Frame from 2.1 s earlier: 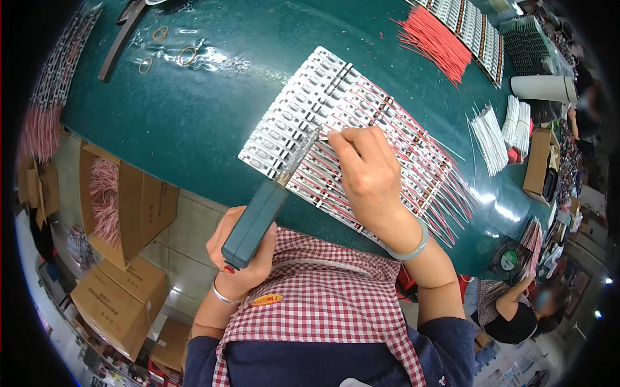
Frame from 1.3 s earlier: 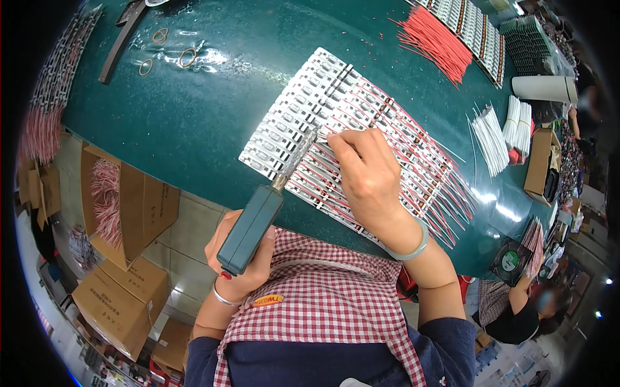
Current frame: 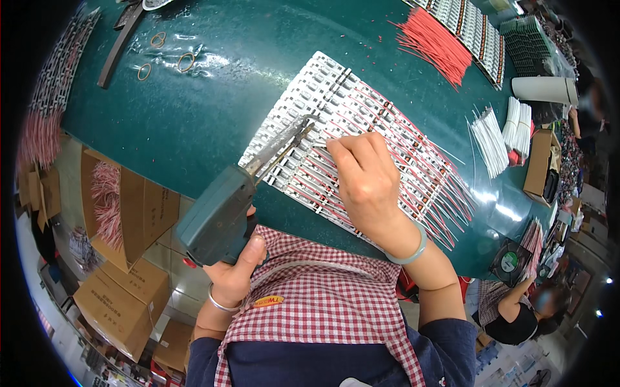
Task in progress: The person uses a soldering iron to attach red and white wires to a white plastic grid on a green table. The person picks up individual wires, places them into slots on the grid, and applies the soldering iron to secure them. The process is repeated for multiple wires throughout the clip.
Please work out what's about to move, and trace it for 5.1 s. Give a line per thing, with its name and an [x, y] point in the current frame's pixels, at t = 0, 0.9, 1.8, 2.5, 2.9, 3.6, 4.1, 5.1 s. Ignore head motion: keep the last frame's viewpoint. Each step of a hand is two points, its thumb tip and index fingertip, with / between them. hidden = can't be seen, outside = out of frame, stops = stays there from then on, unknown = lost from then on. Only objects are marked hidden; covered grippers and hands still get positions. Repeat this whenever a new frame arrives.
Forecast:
dark green soldering gun: [219, 213] [252, 216] [242, 221] [262, 209] [255, 213] [263, 199] [259, 200] [242, 209]
small bunch of white wires: [324, 146] [331, 136] [331, 134] [335, 127] [337, 123] [340, 117] stops
left hand: [258, 238]/[231, 200] [277, 229]/[267, 216] [273, 238]/[260, 211] [278, 226]/[272, 213] [277, 227]/[269, 210] [282, 218]/[277, 205] [280, 219]/[273, 204] [269, 225]/[263, 205]
right hand: [340, 162]/[336, 143] [349, 152]/[345, 133] [350, 149]/[343, 133] [350, 146]/[347, 126] unknown

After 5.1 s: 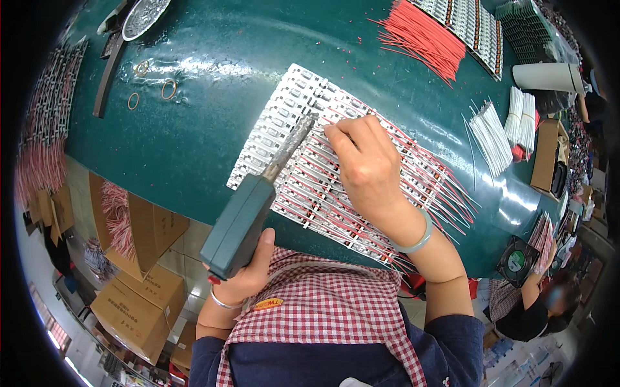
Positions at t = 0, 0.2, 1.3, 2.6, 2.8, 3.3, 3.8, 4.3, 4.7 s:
dark green soldering gun: [240, 222] [228, 223] [243, 209] [251, 196] [242, 202] [217, 201] [219, 201] [242, 188] [258, 181]
small bunch of white wires: [324, 129] [324, 129] [327, 121] [331, 112] [329, 113] hidden hidden hidden hidden
single white wire: hidden hidden hidden hidden hidden hidden [460, 129] [337, 103] [331, 103]
left hand: [267, 235]/[259, 218] [262, 236]/[247, 207] [270, 225]/[261, 210] [275, 218]/[267, 206] [271, 219]/[262, 208] [251, 215]/[236, 194] [253, 217]/[240, 196] [272, 212]/[261, 194] [280, 204]/[272, 196]
right hand: [340, 148]/[335, 130] [340, 148]/[335, 130] [345, 136]/[339, 123] [348, 130]/[343, 117] [347, 131]/[342, 118] [450, 134]/[454, 129] [463, 136]/[466, 134] [346, 109]/[349, 107] [342, 108]/[347, 108]

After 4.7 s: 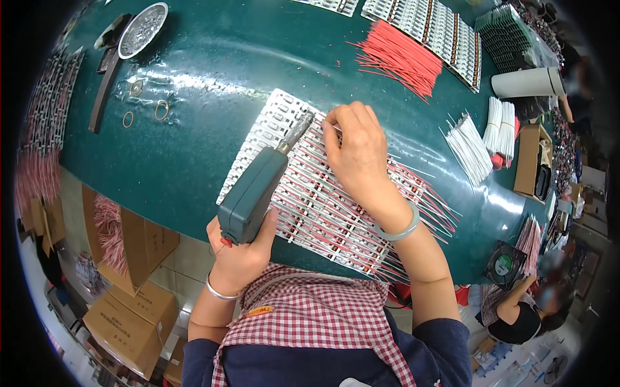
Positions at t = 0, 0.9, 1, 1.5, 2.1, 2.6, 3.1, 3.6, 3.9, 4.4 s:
dark green soldering gun: [254, 192] [202, 192] [198, 185] [152, 198] [153, 324] [132, 317] [111, 265] [112, 257] [120, 259] [127, 246]
white grid panel with wires: [312, 179] [323, 191] [326, 187] [308, 183] [102, 115] [81, 129] stops
white grid panel: [432, 29] [432, 29] [432, 29] [432, 29] [432, 29] [432, 29] [423, 20] [437, 9] outside [286, 160]
left hand: [275, 213]/[267, 205] [237, 206]/[227, 192] [232, 196]/[224, 184] [176, 203]/[173, 193] [156, 317]/[152, 316] [139, 298]/[133, 296] [126, 246]/[120, 239] [133, 242]/[123, 236] [140, 247]/[129, 240] [151, 246]/[145, 232]
right hand: [331, 124]/[335, 124] [339, 139]/[354, 121] [338, 145]/[356, 125] [320, 138]/[324, 122] [109, 79]/[105, 79] [123, 82]/[123, 73] [418, 8]/outside outside unknown

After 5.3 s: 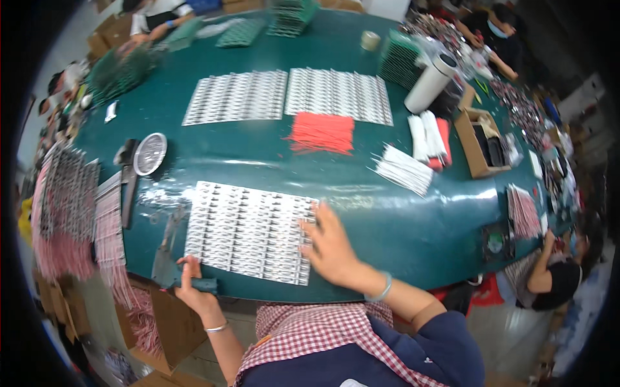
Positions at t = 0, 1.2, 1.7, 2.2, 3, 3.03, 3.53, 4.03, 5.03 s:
dark green soldering gun: [166, 265] [155, 260] [154, 275] [176, 294] [253, 346] [256, 348] [251, 348] [172, 359] [253, 290]
small bunch of red wires: hidden [326, 129] [322, 130] [350, 155] [333, 286] [333, 287] [332, 287] [332, 285] [352, 218]
left hand: [186, 264]/[182, 257] [173, 259]/[173, 254] [175, 270]/[168, 264] [207, 298]/[190, 282] [275, 349]/[262, 337] [277, 350]/[265, 339] [272, 351]/[261, 340] [180, 362]/[174, 365] [281, 303]/[264, 284]
right hand: [307, 245]/[310, 215] [319, 141]/[319, 138] [332, 137]/[323, 133] [331, 185]/[329, 186] [320, 289]/[312, 282] [321, 290]/[312, 283] [319, 292]/[311, 283] [321, 289]/[313, 285] [338, 221]/[331, 216]

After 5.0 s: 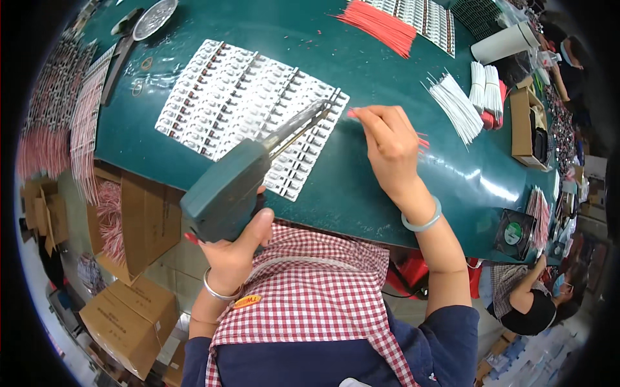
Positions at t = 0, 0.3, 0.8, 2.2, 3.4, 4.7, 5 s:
dark green soldering gun: [228, 188] [269, 159] [283, 155] hidden [272, 169] [264, 183] [270, 183]
small bunch of red wires: [387, 128] [382, 120] [381, 121] [381, 121] [379, 128] [376, 131] [375, 133]
left hand: [262, 215]/[245, 183] [293, 181]/[282, 164] [304, 172]/[297, 164] unknown
right hand: [367, 126]/[362, 114] [360, 116]/[357, 107] [360, 118]/[356, 106] [360, 120]/[354, 107] [356, 127]/[353, 113] [352, 132]/[351, 119] [352, 136]/[349, 120]

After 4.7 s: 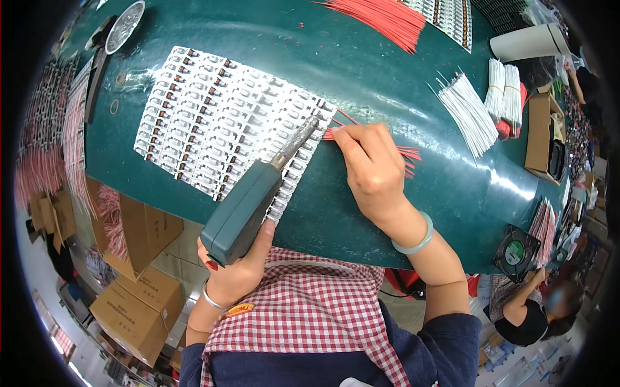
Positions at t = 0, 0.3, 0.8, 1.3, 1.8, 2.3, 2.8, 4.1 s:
dark green soldering gun: [243, 210] [250, 210] [255, 208] [239, 219] [254, 216] [238, 222] [240, 228] [237, 234]
small bunch of red wires: [372, 146] [371, 147] [371, 147] [369, 149] [368, 155] [367, 155] [363, 166] [361, 165]
left hand: [269, 225]/[262, 214] [271, 226]/[264, 215] [272, 223]/[265, 211] [267, 231]/[258, 220] [270, 232]/[263, 221] [264, 236]/[254, 224] [264, 240]/[255, 229] [259, 246]/[254, 238]
right hand: [344, 145]/[341, 132] [344, 149]/[340, 132] [345, 150]/[340, 132] [343, 153]/[340, 136] [341, 156]/[336, 140] [341, 156]/[336, 140] [337, 164]/[333, 151] [338, 165]/[332, 152]

